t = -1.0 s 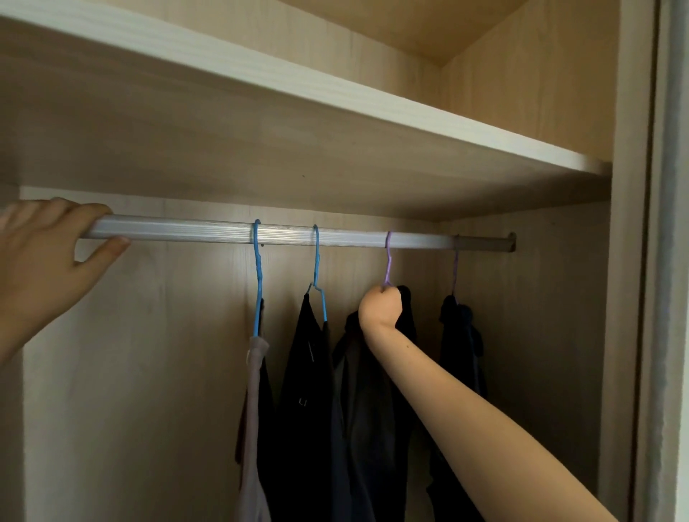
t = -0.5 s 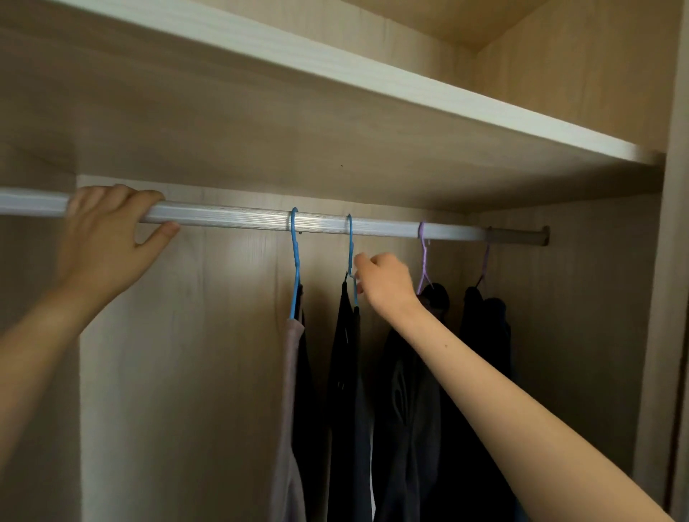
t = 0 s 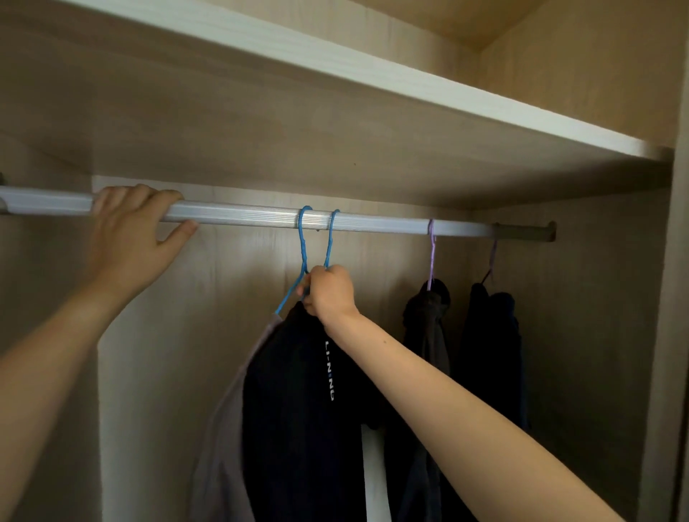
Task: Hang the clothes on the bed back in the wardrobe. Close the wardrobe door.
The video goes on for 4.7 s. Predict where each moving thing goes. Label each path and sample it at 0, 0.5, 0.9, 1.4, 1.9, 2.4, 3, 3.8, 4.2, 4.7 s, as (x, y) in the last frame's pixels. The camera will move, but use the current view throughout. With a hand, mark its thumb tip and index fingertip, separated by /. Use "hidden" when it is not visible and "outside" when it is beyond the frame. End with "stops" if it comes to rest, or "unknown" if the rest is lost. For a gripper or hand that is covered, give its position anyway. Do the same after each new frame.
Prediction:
black top on blue hanger: (307, 414) (285, 419) (316, 427) (304, 435) stops
gray-purple sweatshirt on blue hanger: (226, 430) (226, 430) (226, 430) (235, 428) (198, 434) (178, 445) outside stops
left hand: (192, 219)/(173, 200) (192, 219)/(174, 200) (190, 219)/(174, 200) (174, 216)/(171, 198) (172, 216)/(173, 197) (171, 218)/(173, 201) (175, 260)/(181, 237) outside outside outside
right hand: (313, 277)/(305, 284) (326, 277)/(315, 276) (318, 257)/(327, 270) (288, 288)/(287, 291) (210, 286)/(216, 286) (186, 294)/(197, 287) (204, 346)/(212, 341) outside outside outside

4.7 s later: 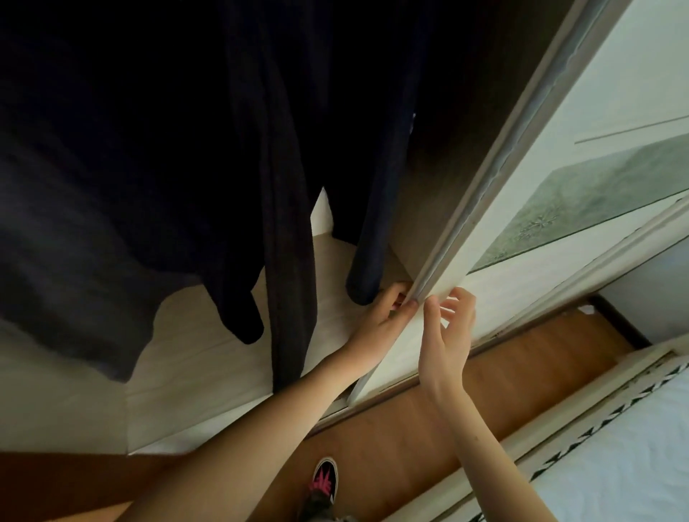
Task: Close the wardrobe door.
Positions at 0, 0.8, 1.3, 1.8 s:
white sliding wardrobe door: (571, 205) (226, 298) (98, 331) outside
left hand: (416, 299)/(421, 292) outside outside outside
right hand: (431, 297)/(444, 288) (164, 415)/(202, 406) (58, 457)/(86, 443) outside

